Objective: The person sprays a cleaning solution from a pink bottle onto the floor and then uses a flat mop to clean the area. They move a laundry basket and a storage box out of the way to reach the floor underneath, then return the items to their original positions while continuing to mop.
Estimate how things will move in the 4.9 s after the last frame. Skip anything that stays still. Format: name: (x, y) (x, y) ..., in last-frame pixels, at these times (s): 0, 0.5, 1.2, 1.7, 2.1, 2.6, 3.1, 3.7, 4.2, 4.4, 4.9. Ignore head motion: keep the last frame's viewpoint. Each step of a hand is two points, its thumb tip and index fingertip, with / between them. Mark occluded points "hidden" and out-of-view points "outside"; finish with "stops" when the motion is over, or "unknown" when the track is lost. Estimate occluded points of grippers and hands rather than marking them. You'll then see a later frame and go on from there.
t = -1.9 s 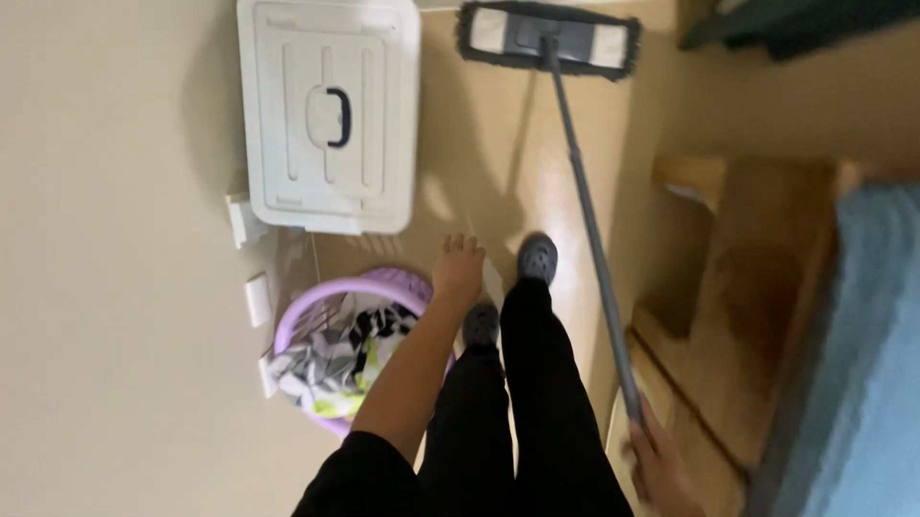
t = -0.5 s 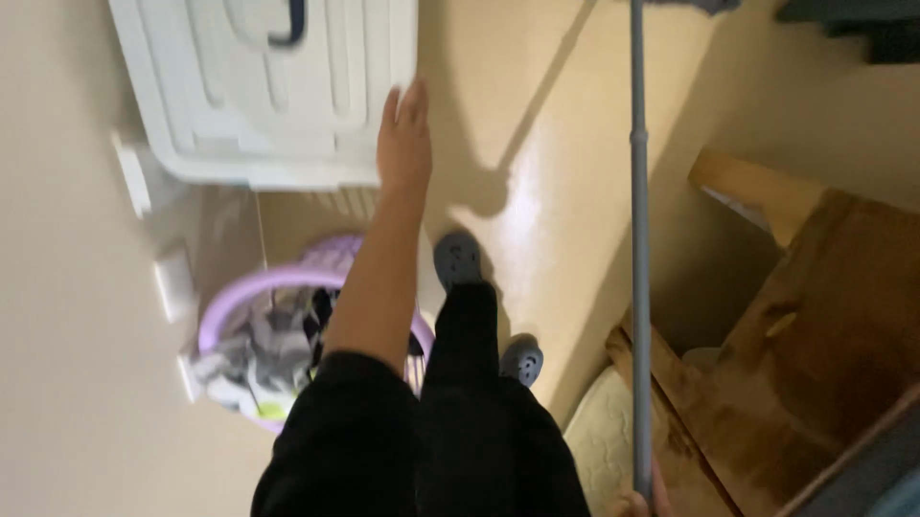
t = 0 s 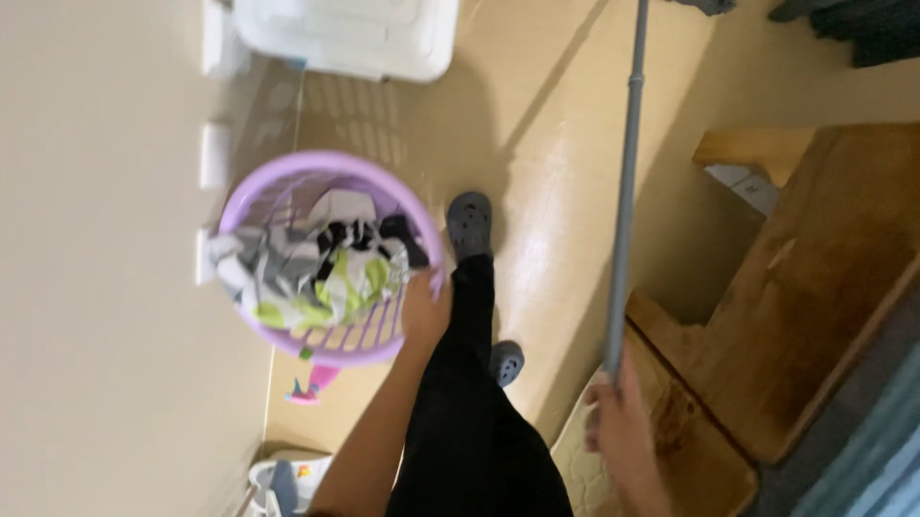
gray flat mop: (634, 86) (635, 176) (633, 140) (643, 143) (651, 145) (666, 139) (672, 126) (670, 112) (666, 111) (658, 160) (642, 176)
white lidded storage box: (348, 26) (348, 26) (351, 15) (455, 4) outside outside outside outside outside stops
purple laundry basket with clothes: (331, 258) (341, 262) (317, 248) (317, 248) (317, 248) (317, 248) (317, 248) (317, 248) (317, 248) (330, 237) (362, 103)
left hand: (445, 287)/(436, 270) (397, 340)/(390, 330) (346, 76)/(371, 85) (510, 131)/(536, 145) (466, 73)/(483, 91) (435, 6)/(459, 23) outside/(427, 14) (468, 26)/(460, 45) (362, 354)/(353, 355) (386, 328)/(381, 324) (364, 226)/(320, 228)
right hand: (607, 381)/(623, 353) (602, 458)/(596, 453) (545, 417)/(546, 403) (566, 398)/(557, 406) (581, 396)/(569, 397) (591, 369)/(575, 380) (595, 406)/(603, 401) (593, 393)/(586, 387) (614, 381)/(612, 382) (605, 419)/(607, 426) (567, 460)/(585, 443)

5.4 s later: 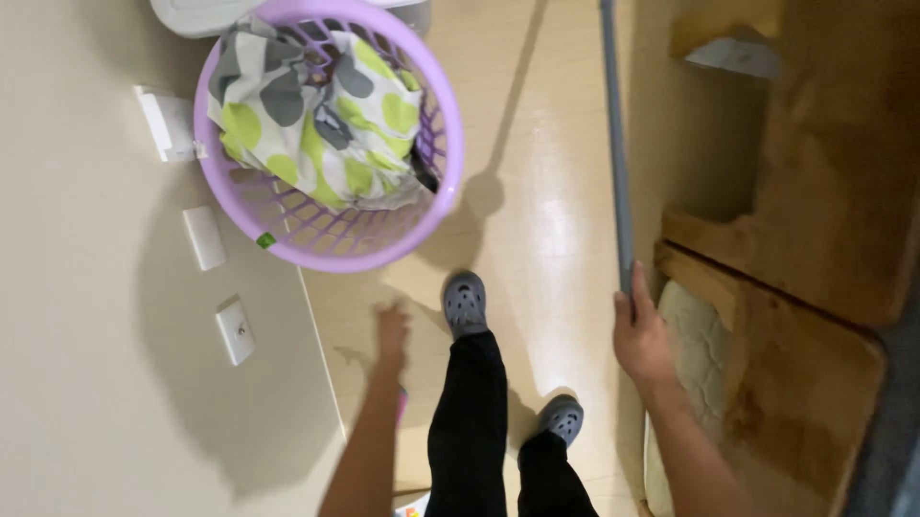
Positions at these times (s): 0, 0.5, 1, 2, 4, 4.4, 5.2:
gray flat mop: (614, 101) (562, 293) (563, 112) (551, 187) (601, 237) (589, 288) (613, 165)
left hand: (393, 311)/(394, 298) outside/(632, 508) (538, 252)/(582, 220) (568, 433)/(587, 391) (624, 492)/(674, 472) outside (577, 383)/(612, 340)
right hand: (619, 303)/(639, 272) (618, 502)/(636, 473) (570, 258)/(585, 222) (581, 433)/(596, 397) (629, 513)/(642, 474) outside (622, 349)/(636, 322)

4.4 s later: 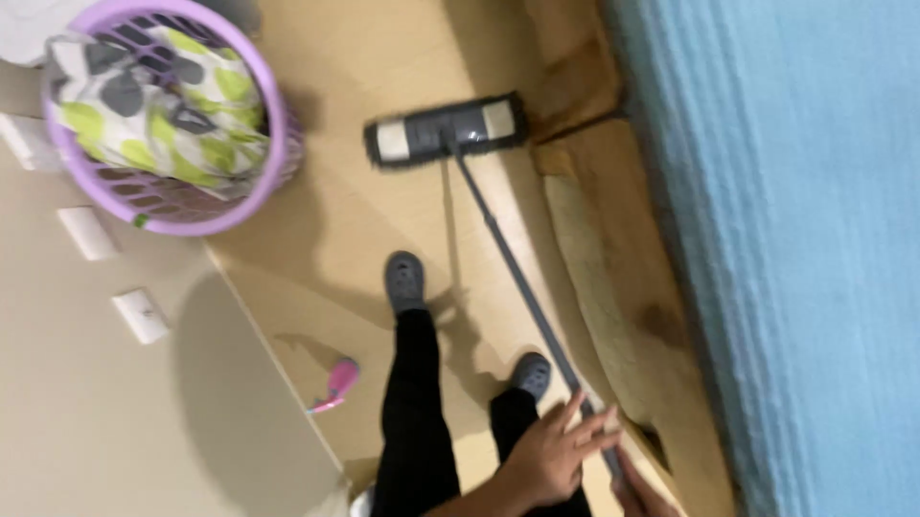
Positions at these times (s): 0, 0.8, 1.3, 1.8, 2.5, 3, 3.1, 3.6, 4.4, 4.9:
gray flat mop: (490, 221) (439, 90) (495, 309) (633, 379) (552, 500) outside outside outside outside outside
pink spray bottle: (339, 382) (339, 382) (339, 382) (339, 382) outside outside outside outside outside outside
left hand: (580, 466)/(622, 429) (466, 295)/(481, 243) outside (442, 467)/(415, 456) outside outside outside outside outside outside
right hand: outside/(631, 482) (509, 256)/(517, 229) outside/(597, 484) outside outside outside outside outside outside outside

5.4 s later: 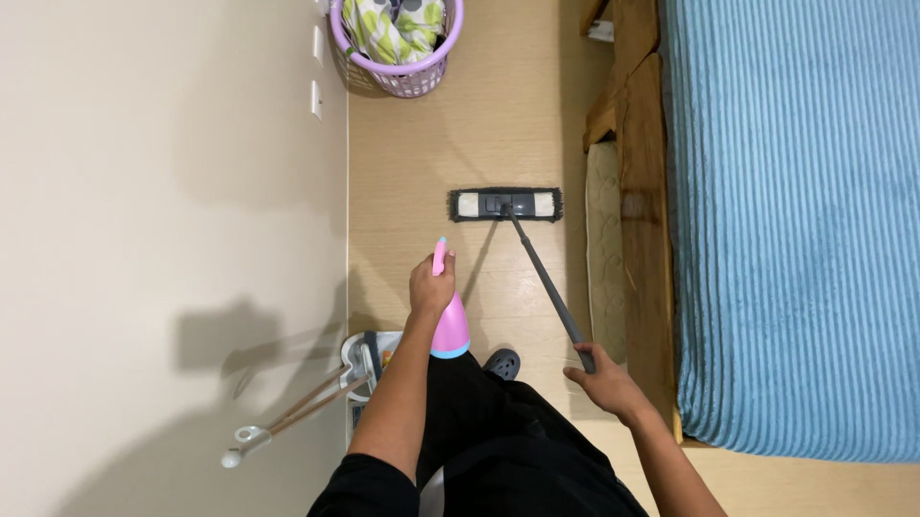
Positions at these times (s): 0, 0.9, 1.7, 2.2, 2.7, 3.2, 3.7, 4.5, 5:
pink spray bottle: (450, 316) (443, 320) (448, 314) (448, 320) (439, 323) (437, 326) stops
left hand: (451, 251)/(447, 264) (438, 255)/(435, 268) (445, 252)/(443, 260) (446, 255)/(443, 268) (439, 257)/(435, 272) (444, 258)/(434, 277) (442, 265)/(431, 276) (442, 271)/(431, 278) (439, 273)/(429, 278)

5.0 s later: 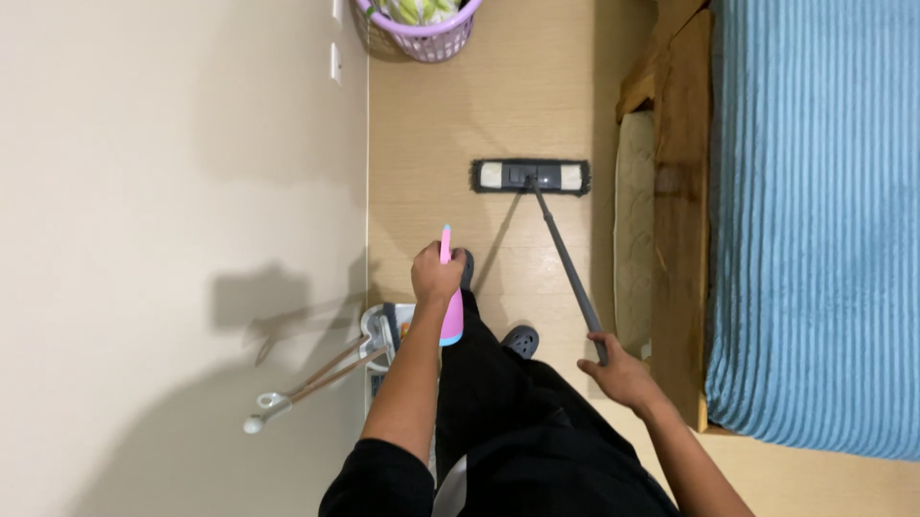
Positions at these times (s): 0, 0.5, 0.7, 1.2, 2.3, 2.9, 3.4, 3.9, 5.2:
gray flat mop: (548, 217) (547, 217) (546, 217) (547, 218) (547, 217) (544, 218) (545, 217) (546, 215) (563, 196)
pink spray bottle: (453, 307) (453, 310) (452, 311) (454, 309) (444, 315) (448, 305) (448, 300) (506, 291) (712, 213)
left hand: (459, 249)/(448, 254) (460, 254)/(447, 255) (459, 255)/(447, 259) (465, 255)/(447, 253) (453, 258)/(441, 264) (456, 249)/(441, 255) (458, 251)/(440, 253) (526, 266)/(516, 252) (576, 321)/(558, 308)
right hand: (580, 364)/(593, 337) (580, 363)/(595, 336) (578, 364)/(593, 336) (577, 364)/(591, 336) (578, 365)/(592, 338) (576, 366)/(591, 337) (576, 365)/(590, 336) (559, 343)/(591, 301) (709, 175)/(667, 152)

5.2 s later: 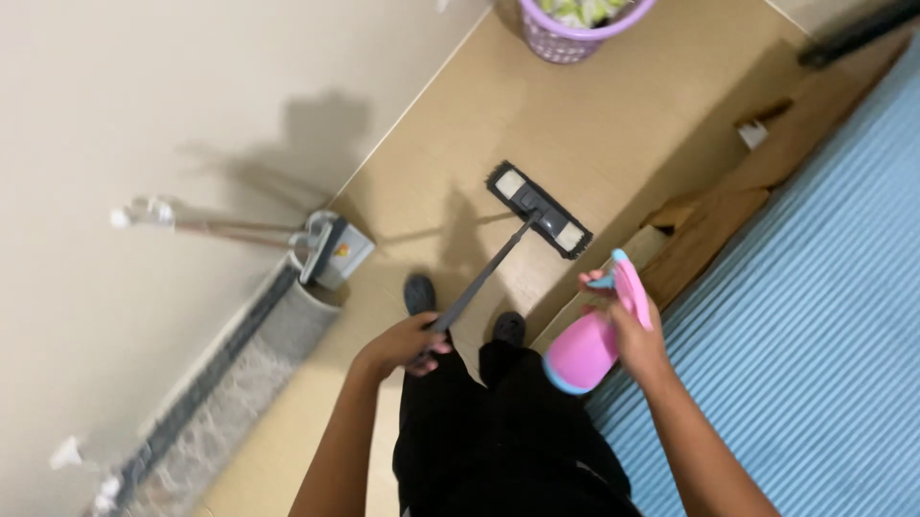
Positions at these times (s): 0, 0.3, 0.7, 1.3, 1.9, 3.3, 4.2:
gray flat mop: (515, 238) (537, 260) (554, 271) (552, 273) (555, 269) (578, 268) (566, 257)
pink spray bottle: (592, 339) (623, 322) (611, 302) (613, 326) (620, 326) (611, 356) (623, 321)
left hand: (439, 340)/(440, 321) (456, 362)/(453, 348) (476, 356)/(476, 347) (474, 348)/(476, 340) (479, 349)/(480, 344) (582, 301)/(579, 280) (530, 315)/(533, 302)
right hand: (613, 309)/(602, 266) (620, 277)/(615, 269) (611, 258)/(615, 258) (613, 284)/(613, 281) (619, 285)/(614, 275) (604, 324)/(598, 301) (617, 273)/(618, 266)

